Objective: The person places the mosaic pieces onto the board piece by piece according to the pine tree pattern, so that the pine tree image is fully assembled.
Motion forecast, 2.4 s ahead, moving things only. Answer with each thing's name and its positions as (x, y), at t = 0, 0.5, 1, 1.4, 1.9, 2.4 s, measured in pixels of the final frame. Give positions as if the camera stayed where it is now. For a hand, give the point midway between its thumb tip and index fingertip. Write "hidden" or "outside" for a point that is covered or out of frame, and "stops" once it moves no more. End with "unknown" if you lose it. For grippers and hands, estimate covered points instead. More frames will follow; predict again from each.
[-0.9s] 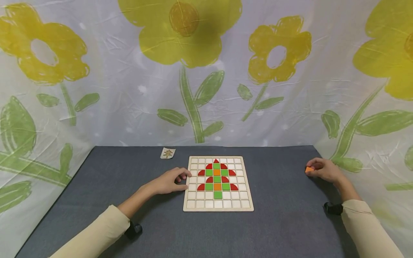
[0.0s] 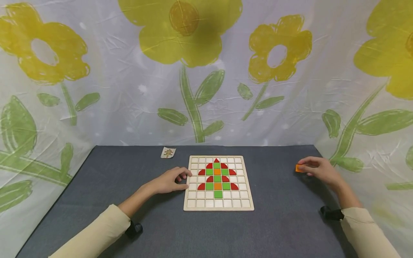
orange square mosaic piece: (299, 168) (281, 173) (263, 179) (248, 184) (232, 193) hidden
right hand: (292, 165) (275, 170) (257, 177) (243, 182) (225, 190) unknown

